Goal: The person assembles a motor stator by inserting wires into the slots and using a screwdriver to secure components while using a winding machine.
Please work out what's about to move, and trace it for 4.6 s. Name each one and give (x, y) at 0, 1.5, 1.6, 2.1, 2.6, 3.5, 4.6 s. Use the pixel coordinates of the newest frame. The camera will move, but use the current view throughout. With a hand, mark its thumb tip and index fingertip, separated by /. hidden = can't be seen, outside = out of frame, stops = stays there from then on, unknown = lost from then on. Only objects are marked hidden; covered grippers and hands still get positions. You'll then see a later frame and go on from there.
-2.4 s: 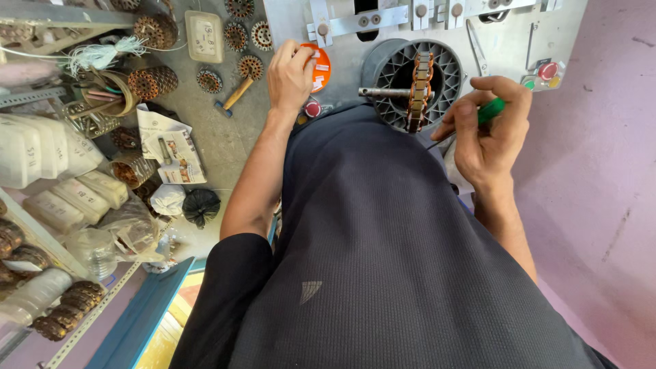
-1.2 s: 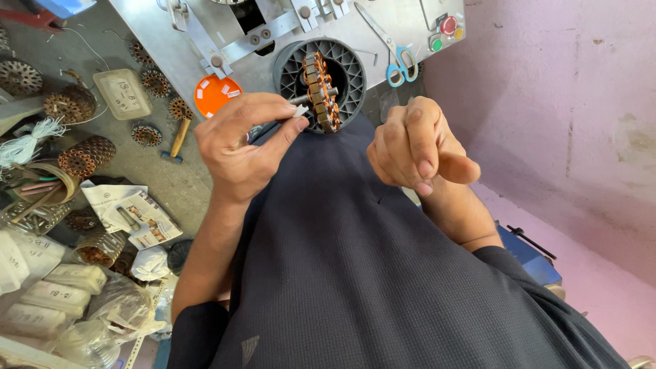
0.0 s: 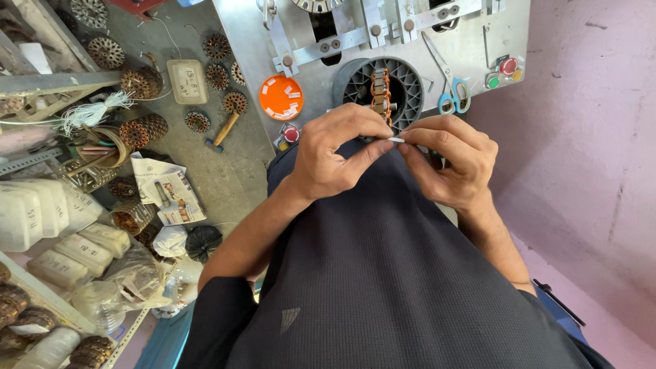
green-handled screwdriver: (436, 157) (424, 143) (428, 142) (418, 141) (407, 132) (420, 104) (436, 103)
copper-wound stator on shaft: (380, 96) (387, 98) (389, 103) (390, 108) (388, 111) stops
small white insulation paper: (396, 139) (396, 117) (401, 116) (392, 111) (390, 111) hidden hidden
left hand: (392, 143)/(385, 131) (384, 122)/(384, 104) (377, 118)/(382, 85) (382, 118)/(392, 97) (381, 114)/(391, 96) (382, 142)/(395, 93) (383, 132)/(400, 86)
right hand: (402, 138)/(408, 134) (401, 121)/(408, 114) (404, 117)/(411, 113) (395, 114)/(402, 114) (392, 117)/(395, 115) (394, 120)/(399, 111) (408, 104)/(415, 87)

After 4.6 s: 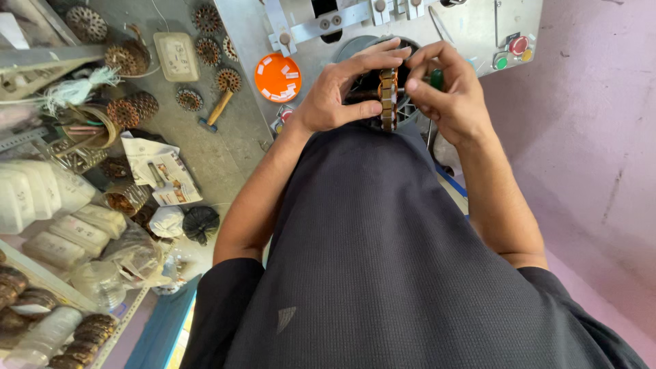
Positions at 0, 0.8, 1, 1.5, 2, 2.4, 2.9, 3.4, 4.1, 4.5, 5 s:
green-handled screwdriver: (437, 82) (427, 77) (428, 77) (428, 78) (427, 78) (462, 68) (451, 90) (445, 93) (438, 95) (485, 90) (423, 135)
left hand: (381, 113)/(399, 63) (390, 131)/(401, 61) (386, 131)/(402, 65) (385, 134)/(401, 68) (382, 133)/(397, 69) (375, 97)/(394, 61) (371, 92)/(397, 59) (366, 88)/(394, 61) (370, 90)/(393, 65) (399, 125)/(408, 49) (407, 119)/(401, 63)
right hand: (408, 83)/(415, 65) (398, 96)/(411, 83) (395, 93)/(407, 82) (395, 96)/(408, 87) (393, 98)/(406, 91) (479, 54)/(498, 40) (418, 85)/(499, 66) (419, 87)/(482, 81) (411, 91)/(466, 87) (467, 82)/(541, 75) (410, 122)/(446, 156)

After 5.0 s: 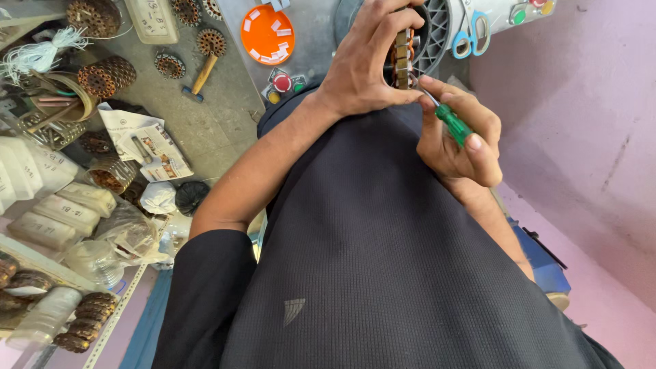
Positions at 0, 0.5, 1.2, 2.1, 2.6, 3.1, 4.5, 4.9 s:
green-handled screwdriver: (443, 111) (448, 103) (469, 94) (458, 33) (571, 24) (486, 67) (456, 85) (452, 94)
copper-wound stator on shaft: (403, 56) (418, 56) (414, 59) (402, 67) (407, 48) stops
left hand: (420, 90)/(416, 23) (410, 57)/(430, 22) (411, 66)/(424, 35) (395, 71)/(411, 49) (293, 44)/(284, 37) (268, 68)/(261, 69) (412, 95)/(414, 76) (408, 86)/(407, 72)
right hand: (427, 95)/(472, 136) (434, 84)/(469, 126) (455, 75)/(507, 112) (438, 39)/(495, 13) (557, 11)/outside (480, 43)/(498, 29) (430, 84)/(437, 73) (420, 86)/(432, 76)

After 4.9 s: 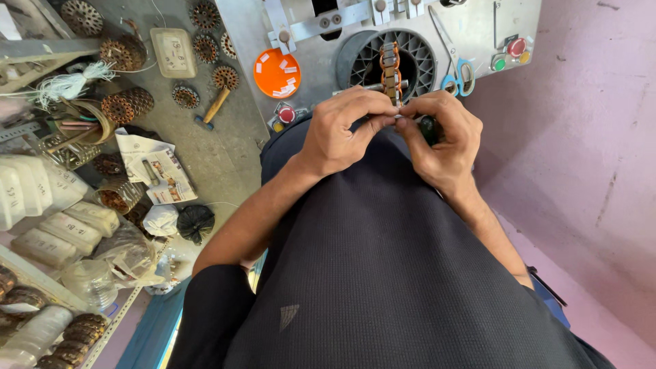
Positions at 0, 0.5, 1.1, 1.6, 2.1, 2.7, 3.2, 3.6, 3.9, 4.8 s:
green-handled screwdriver: (428, 127) (431, 116) (421, 113) (444, 83) (435, 79) (450, 87) (462, 118) (443, 142) (434, 143) (443, 82)
copper-wound stator on shaft: (391, 76) (390, 89) (395, 97) (396, 100) (396, 99) (399, 94) stops
small white insulation paper: (398, 117) (401, 93) (398, 94) (404, 97) hidden hidden hidden hidden hidden hidden
left hand: (390, 118)/(389, 106) (377, 93)/(394, 56) (387, 93)/(396, 77) (390, 102)/(401, 76) (391, 122)/(404, 68) (407, 139)/(401, 42) (403, 133)/(410, 57) (399, 103)/(417, 70) (397, 106)/(412, 80) (394, 98)/(406, 51)
right hand: (402, 119)/(411, 111) (407, 97)/(412, 92) (405, 99)/(406, 96) (410, 98)/(415, 87) (404, 98)/(415, 87) (460, 72)/(475, 45) (444, 113)/(515, 115) (428, 126)/(468, 160) (421, 122)/(456, 161) (426, 81)/(481, 62)

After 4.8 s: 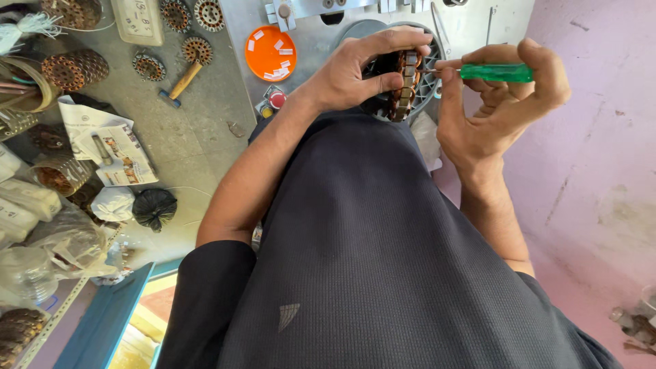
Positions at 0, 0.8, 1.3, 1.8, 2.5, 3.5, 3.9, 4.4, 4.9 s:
green-handled screwdriver: (467, 72) (460, 72) (548, 77) (476, 100) hidden (442, 123) (461, 132) (450, 134) (448, 130)
small white insulation paper: hidden hidden hidden hidden (395, 91) (417, 106) (421, 109) (416, 108) (419, 96)
left hand: (405, 86)/(424, 37) (402, 89)/(415, 40) (323, 52)/(319, 38) (267, 45)/(260, 38) (378, 96)/(383, 85) (409, 105)/(413, 102) (420, 114)/(419, 102) (409, 110)/(413, 100) (393, 94)/(424, 67)
right hand: (445, 70)/(516, 54) (442, 70)/(491, 57) (542, 61)/(629, 61) (464, 84)/(478, 72) (405, 109)/(417, 89) (424, 107)/(427, 103) (425, 110)/(433, 103) (424, 108)/(431, 102) (422, 98)/(434, 97)

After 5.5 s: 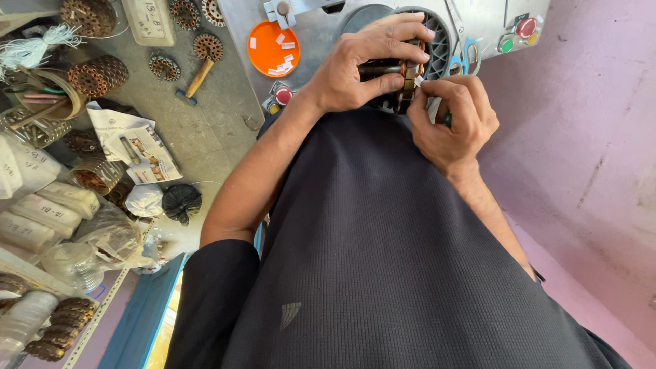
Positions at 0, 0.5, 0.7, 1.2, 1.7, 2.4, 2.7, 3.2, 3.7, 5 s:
green-handled screwdriver: (448, 120) (446, 98) (469, 75) (472, 72) (469, 67) (495, 65) (484, 85) (485, 92) (512, 94) (506, 94)
copper-wound stator on shaft: (410, 78) (407, 80) (408, 80) (412, 84) (412, 87) (414, 81) (410, 81) (414, 85) (438, 86) (420, 74)
left hand: (405, 83)/(422, 59) (403, 78)/(420, 60) (406, 78)/(423, 59) (402, 106)/(424, 66) (401, 107)/(425, 61) (397, 84)/(426, 46) (394, 79)/(420, 47) (405, 77)/(421, 50) (425, 78)/(444, 54) (422, 118)/(454, 25)
right hand: (421, 84)/(430, 85) (425, 86)/(426, 83) (422, 86)/(429, 78) (423, 92)/(431, 80) (415, 89)/(430, 76) (520, 56)/(543, 37) (463, 79)/(538, 59) (457, 87)/(562, 78) (480, 87)/(579, 89) (493, 90)/(560, 86)

